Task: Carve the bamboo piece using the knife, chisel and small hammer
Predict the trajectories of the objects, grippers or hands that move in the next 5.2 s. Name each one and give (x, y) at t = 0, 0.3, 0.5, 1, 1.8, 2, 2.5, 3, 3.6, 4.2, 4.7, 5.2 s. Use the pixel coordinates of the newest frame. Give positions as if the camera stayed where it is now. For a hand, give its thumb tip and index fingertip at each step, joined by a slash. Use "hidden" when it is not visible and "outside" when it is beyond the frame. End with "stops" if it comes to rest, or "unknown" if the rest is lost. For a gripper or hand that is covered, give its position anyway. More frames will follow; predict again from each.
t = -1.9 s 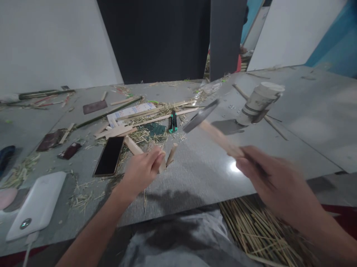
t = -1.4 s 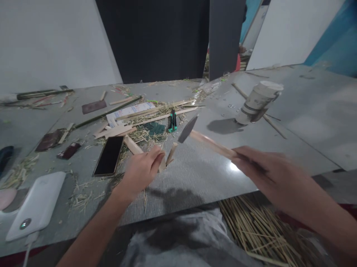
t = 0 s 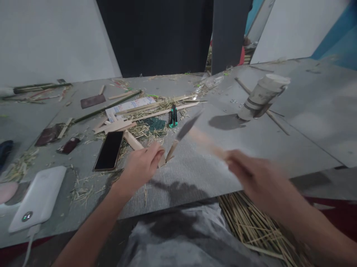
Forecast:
small hammer with wooden handle: (212, 146) (232, 131) (227, 131) (192, 134) (183, 144) (182, 146) (180, 149) (179, 150) (179, 152) (200, 140) (211, 128) (221, 123)
wooden-handled chisel: (172, 151) (172, 151) (172, 151) (158, 119) (157, 125) (157, 126) (154, 129) (156, 128) (156, 132) (166, 139) (170, 143) (172, 144)
flat bamboo piece: (161, 156) (161, 157) (160, 156) (155, 137) (149, 149) (148, 150) (147, 152) (147, 151) (148, 152) (156, 147) (161, 150) (162, 151)
left hand: (160, 150)/(157, 158) (160, 150)/(156, 159) (159, 147)/(153, 156) (144, 120)/(137, 132) (135, 111)/(145, 106) (137, 114)/(145, 108) (144, 120)/(147, 128) (137, 115)/(149, 118) (147, 119)/(149, 130) (172, 135)/(171, 142) (176, 141)/(173, 149) (178, 143)/(174, 154)
right hand: (231, 158)/(236, 168) (240, 150)/(250, 165) (235, 148)/(238, 158) (180, 155)/(184, 151) (170, 172)/(175, 158) (168, 174)/(174, 159) (167, 173)/(172, 160) (167, 171)/(171, 160) (168, 168)/(172, 161) (195, 144)/(195, 151) (225, 141)/(231, 147) (232, 139)/(235, 144)

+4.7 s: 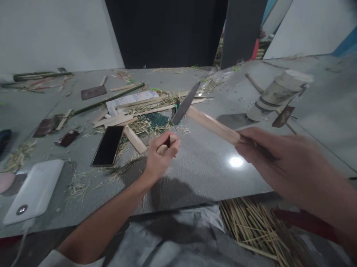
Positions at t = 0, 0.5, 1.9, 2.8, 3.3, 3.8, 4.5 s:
small hammer with wooden handle: (219, 129) (231, 125) (216, 144) (223, 133) (233, 124) (208, 131) (187, 115)
wooden-handled chisel: (172, 143) (174, 144) (174, 146) (173, 145) (166, 141) (165, 138) (176, 142)
left hand: (179, 141)/(176, 149) (181, 144)/(176, 154) (180, 145)/(175, 153) (180, 146)/(172, 156) (172, 133)/(167, 147) (164, 124)/(166, 136) (180, 137)/(180, 146)
right hand: (236, 146)/(241, 152) (244, 144)/(247, 150) (235, 158)/(240, 164) (232, 155)/(239, 162) (239, 139)/(245, 147) (213, 137)/(213, 142) (186, 135)/(190, 139)

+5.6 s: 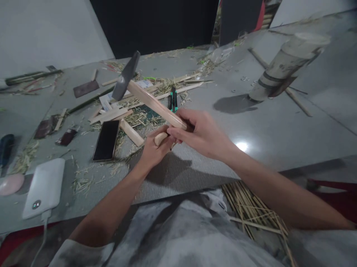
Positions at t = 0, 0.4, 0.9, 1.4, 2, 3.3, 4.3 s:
small hammer with wooden handle: (162, 110) (174, 96) (250, 99) (240, 112) (222, 120) (206, 125) (206, 125)
wooden-handled chisel: (172, 135) (172, 137) (174, 135) (175, 136) (161, 130) (146, 124) (138, 125)
flat bamboo piece: (161, 139) (162, 140) (163, 140) (163, 140) (153, 133) (153, 129) (150, 132)
left hand: (177, 134)/(175, 142) (179, 136)/(175, 144) (181, 136)/(177, 143) (182, 138)/(175, 147) (158, 117)/(166, 127) (138, 109)/(148, 132) (128, 107)/(136, 125)
right hand: (169, 131)/(177, 134) (187, 114)/(198, 132) (258, 130)/(260, 142) (247, 138)/(250, 148) (228, 128)/(224, 125) (171, 131)/(178, 145) (174, 124)/(173, 124)

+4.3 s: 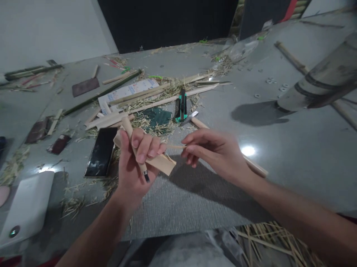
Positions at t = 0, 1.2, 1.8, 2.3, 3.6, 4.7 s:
wooden-handled chisel: (136, 148) (145, 146) (165, 154) (183, 146) (177, 148) (176, 148)
flat bamboo piece: (151, 157) (153, 154) (150, 161) (164, 157) (157, 152) (158, 152)
left hand: (122, 124)/(133, 148) (132, 127)/(149, 151) (161, 148)/(166, 144) (174, 148)/(188, 138) (176, 148)/(184, 140) (174, 146)/(185, 139)
right hand: (185, 146)/(183, 145) (175, 168)/(179, 167) (177, 169)/(169, 164) (179, 157)/(182, 163) (175, 157)/(172, 160) (175, 157)/(174, 160)

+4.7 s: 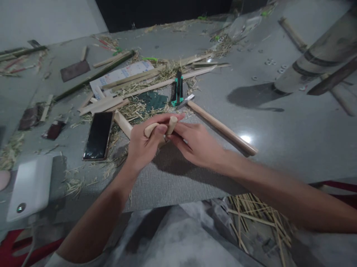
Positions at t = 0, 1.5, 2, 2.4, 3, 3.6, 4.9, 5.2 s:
small hammer with wooden handle: (219, 125) (218, 123) (259, 95) (246, 115) (246, 111) (248, 107) (227, 127) (258, 91)
flat bamboo piece: (153, 131) (154, 132) (155, 131) (155, 132) (158, 130) (158, 129) (161, 128) (156, 130)
left hand: (168, 122)/(179, 118) (175, 128)/(173, 134) (176, 126)/(178, 136) (177, 127)/(176, 138) (179, 128)/(177, 141) (176, 127)/(174, 139) (176, 127)/(175, 142) (172, 122)/(173, 134)
right hand: (170, 137)/(170, 140) (220, 126)/(220, 128) (271, 124)/(289, 143) (265, 139)/(271, 150) (257, 142)/(251, 144) (252, 136)/(256, 144) (243, 142)/(245, 149) (263, 125)/(247, 130)

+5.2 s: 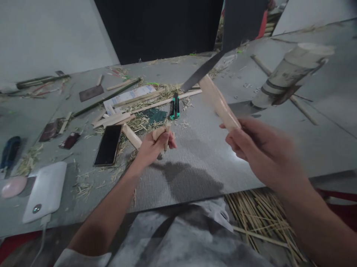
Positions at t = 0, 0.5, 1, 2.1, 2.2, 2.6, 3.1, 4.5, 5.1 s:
small hammer with wooden handle: (223, 108) (175, 115) (170, 115) (183, 131) (181, 130) (181, 136) stops
wooden-handled chisel: (167, 137) (159, 129) (158, 128) (177, 128) stops
flat bamboo piece: (158, 137) (158, 139) (158, 138) (141, 141) (141, 140) (136, 141) (141, 141) (167, 139) (154, 134)
left hand: (170, 130)/(172, 140) (156, 120)/(164, 127) (151, 121)/(161, 119) (115, 120)/(134, 129) (116, 117)/(135, 130) (127, 113)/(144, 139) (109, 117)/(131, 133) (176, 141)/(173, 143) (154, 130)/(159, 135)
right hand: (231, 130)/(225, 135) (167, 137)/(172, 129) (169, 135)/(172, 128) (180, 133)/(181, 130) (179, 131)/(180, 130) (162, 148)/(173, 154) (160, 146)/(169, 156) (175, 115)/(174, 114) (179, 110)/(182, 107)

